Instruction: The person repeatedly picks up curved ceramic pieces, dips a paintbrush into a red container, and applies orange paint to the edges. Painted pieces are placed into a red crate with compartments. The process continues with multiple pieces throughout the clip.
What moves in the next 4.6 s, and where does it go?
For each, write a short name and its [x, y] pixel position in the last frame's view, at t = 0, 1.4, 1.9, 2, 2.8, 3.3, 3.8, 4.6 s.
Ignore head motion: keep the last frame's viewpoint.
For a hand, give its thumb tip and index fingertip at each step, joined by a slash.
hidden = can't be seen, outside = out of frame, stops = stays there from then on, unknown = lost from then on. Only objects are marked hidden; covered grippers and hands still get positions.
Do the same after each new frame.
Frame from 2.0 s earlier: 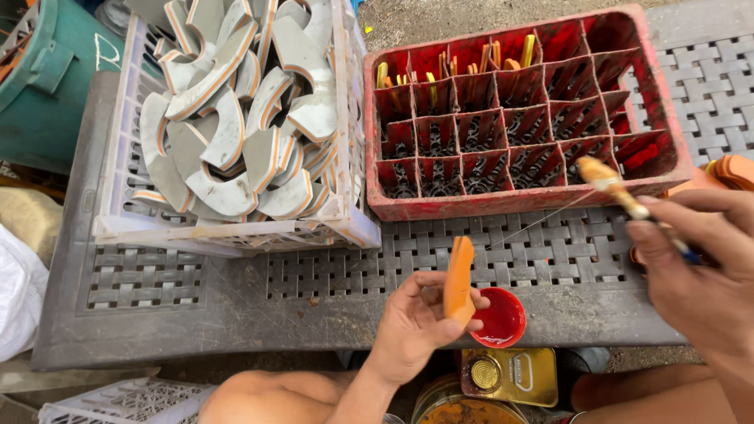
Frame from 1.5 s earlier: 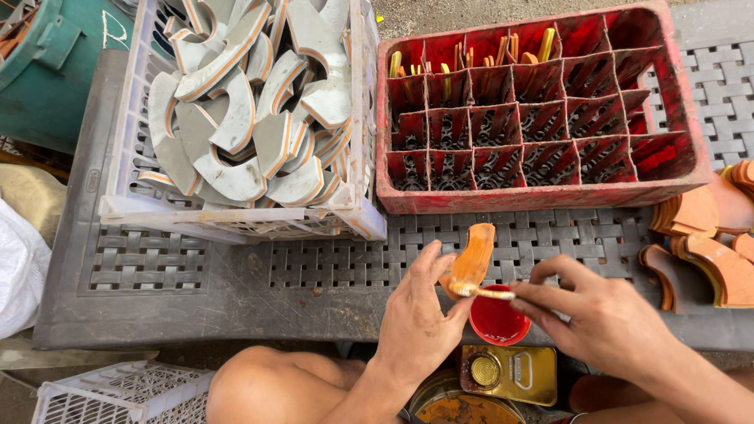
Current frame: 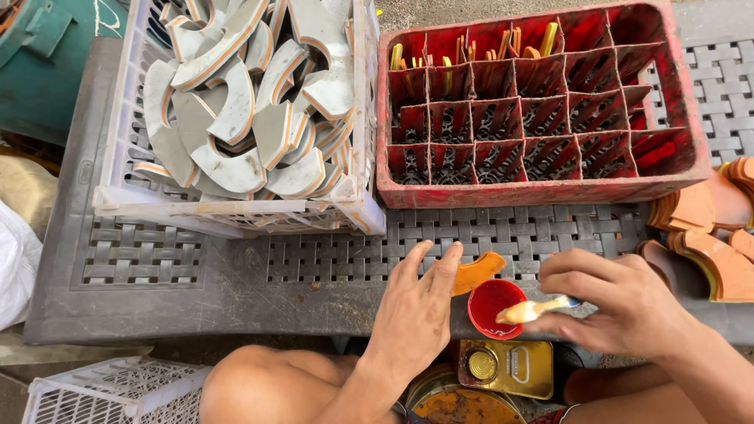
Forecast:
toothbrush with blue and white handle: [549, 306] [547, 309] [526, 288] [526, 266] [535, 264] [536, 276] [541, 282] [542, 278]
curved orange piece: [475, 273] [488, 274] [467, 281] [462, 278] [473, 299] [470, 297] [468, 290] [479, 294]
left hand: [440, 295]/[452, 245] [481, 311]/[453, 236] [457, 301]/[486, 277] [449, 295]/[482, 279] [454, 314]/[492, 303] [449, 310]/[484, 298] [446, 305]/[481, 293] [461, 306]/[496, 299]
right hand: [544, 307]/[548, 273] [520, 317]/[534, 301] [508, 326]/[517, 271] [534, 305]/[536, 267] [552, 279]/[549, 263] [561, 285]/[556, 267] [565, 285]/[559, 261] [545, 277]/[539, 255]

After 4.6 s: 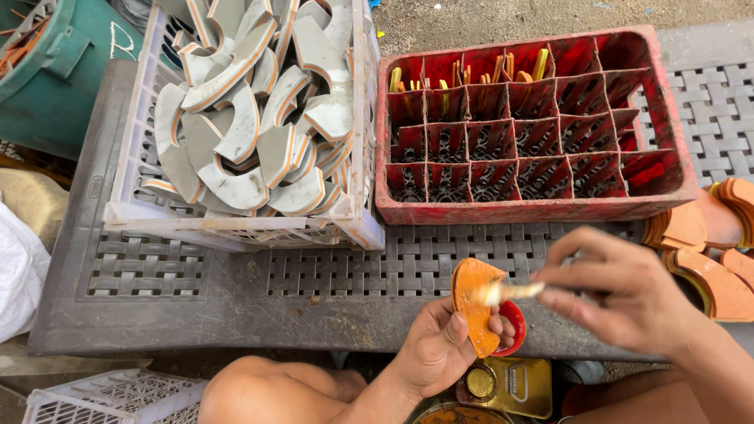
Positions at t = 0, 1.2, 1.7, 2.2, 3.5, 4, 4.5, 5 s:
toothbrush with blue and white handle: [536, 290] [515, 274] [539, 250] [517, 280] [588, 264] [714, 140] [581, 27] [590, 7]
curved orange piece: [475, 305] [461, 261] [463, 269] [473, 273] [469, 273] [568, 169] [562, 65] [555, 64]
left hand: [457, 317]/[492, 310] [459, 290]/[437, 259] [457, 296]/[441, 265] [464, 304]/[450, 271] [462, 293]/[481, 263] [497, 333]/[532, 296] [497, 312]/[515, 304] [495, 313]/[510, 304]
right hand: [539, 288]/[533, 267] [527, 285]/[533, 269] [546, 265]/[552, 246] [528, 284]/[536, 269] [514, 293]/[515, 266] [611, 182]/[613, 155] [571, 70]/[575, 59] [556, 68]/[564, 62]

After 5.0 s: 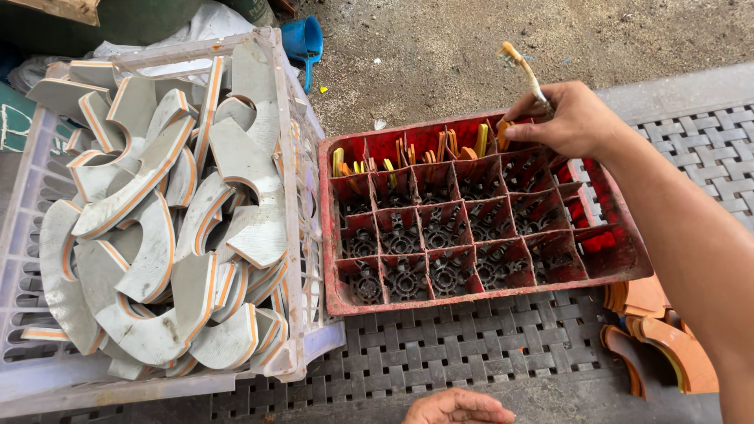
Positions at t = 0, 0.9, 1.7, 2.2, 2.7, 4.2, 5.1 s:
toothbrush with blue and white handle: [530, 78] [532, 88] [583, 346] [573, 329] [630, 346] [576, 320] [529, 419]
curved orange piece: [503, 134] [516, 157] stops
curved orange piece: [637, 360] [637, 360] hidden hidden [572, 380] [499, 372] [430, 339]
left hand: [477, 416]/[492, 399] outside/[510, 418] outside outside outside/[489, 398] outside/[492, 404] [446, 404]/[423, 364]
right hand: [504, 137]/[511, 128] [526, 134]/[537, 117] [620, 362]/[615, 342] [627, 344]/[620, 329] [590, 385]/[585, 337] [513, 365]/[496, 315] outside/[549, 423]

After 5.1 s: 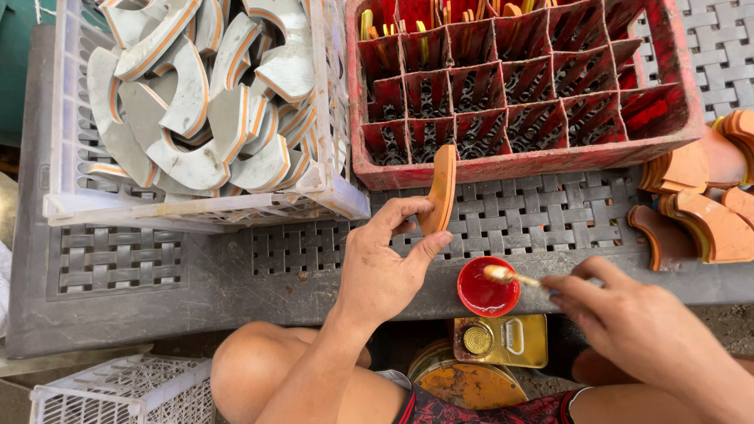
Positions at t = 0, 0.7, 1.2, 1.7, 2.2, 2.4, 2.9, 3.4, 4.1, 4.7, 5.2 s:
toothbrush with blue and white handle: [533, 283] [637, 261] [521, 230] [540, 198] [540, 198] [638, 127] [510, 226] [513, 238] [610, 173] [571, 241] [536, 256]
curved orange piece: [441, 192] [454, 200] [471, 220] [474, 223] [473, 226] [478, 228] [465, 215] [467, 218] [472, 227] [479, 225] [479, 251]
left hand: [451, 236]/[431, 204] [453, 238]/[448, 200] [445, 251]/[462, 214] [447, 258]/[463, 217] [447, 263]/[460, 221] [464, 275]/[470, 225] [459, 253]/[434, 194] [459, 257]/[437, 206] [448, 261]/[447, 206] [483, 263]/[475, 197] [462, 269]/[497, 265]
right hand: [572, 314]/[552, 286] [656, 272]/[616, 270] [531, 245]/[523, 222] [544, 228]/[544, 201] [552, 218]/[551, 189] [657, 160]/[660, 131] [533, 250]/[523, 229] [540, 244]/[531, 221] [557, 221]/[588, 154] [501, 266]/[527, 249] [554, 259]/[540, 241]

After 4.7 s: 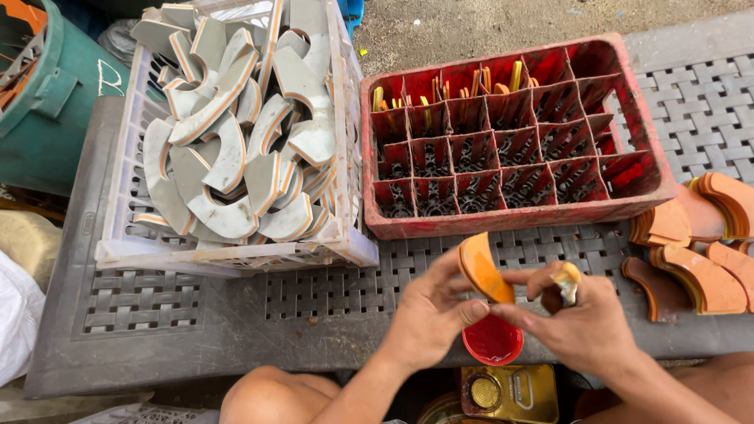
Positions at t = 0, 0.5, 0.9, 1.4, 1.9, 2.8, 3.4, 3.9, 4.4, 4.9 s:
toothbrush with blue and white handle: [568, 286] [535, 299] [537, 282] [539, 293] [530, 293] [532, 281] [526, 279] [521, 287] [535, 296] [577, 286]
curved orange piece: [483, 269] [484, 292] [488, 306] [484, 296] [483, 294] [472, 264] [483, 276] [476, 270] [465, 271] [458, 280]
left hand: [486, 304]/[478, 244] [468, 309]/[500, 306] [473, 323]/[507, 322] [467, 313]/[500, 301] [468, 312]/[499, 301] [467, 298]/[449, 264] [469, 308]/[459, 274] [465, 303]/[451, 269] [467, 294]/[477, 268] [461, 294]/[476, 266]
right hand: [504, 308]/[528, 292] [552, 302]/[539, 285] [552, 290]/[545, 273] [562, 290]/[556, 275] [543, 284]/[540, 265] [550, 282]/[549, 264] [547, 275]/[551, 259] [543, 278]/[545, 262] [484, 325]/[498, 311] [497, 313]/[502, 285]

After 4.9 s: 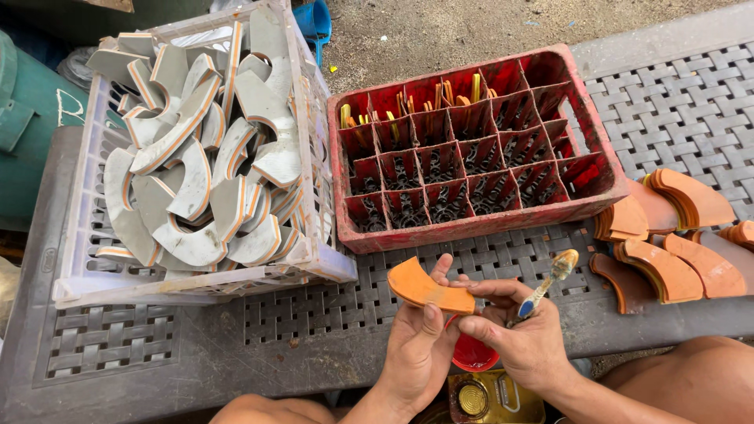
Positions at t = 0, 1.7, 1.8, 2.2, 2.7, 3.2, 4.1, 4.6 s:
toothbrush with blue and white handle: [544, 286] [480, 76] [481, 78] [484, 69] [567, 28] [590, 251] [557, 263] [556, 258]
curved orange piece: [429, 290] hidden hidden hidden [511, 80] stops
curved orange piece: [622, 281] [622, 281] [622, 281] [622, 281] [622, 281] [622, 281] [530, 307] [479, 321]
right hand: [471, 320]/[475, 291] [519, 80]/[513, 77] [515, 79]/[509, 73] [518, 78]/[510, 63] [555, 70]/[581, 49] [604, 271]/[613, 261] [599, 278]/[599, 263] [499, 310]/[493, 281]

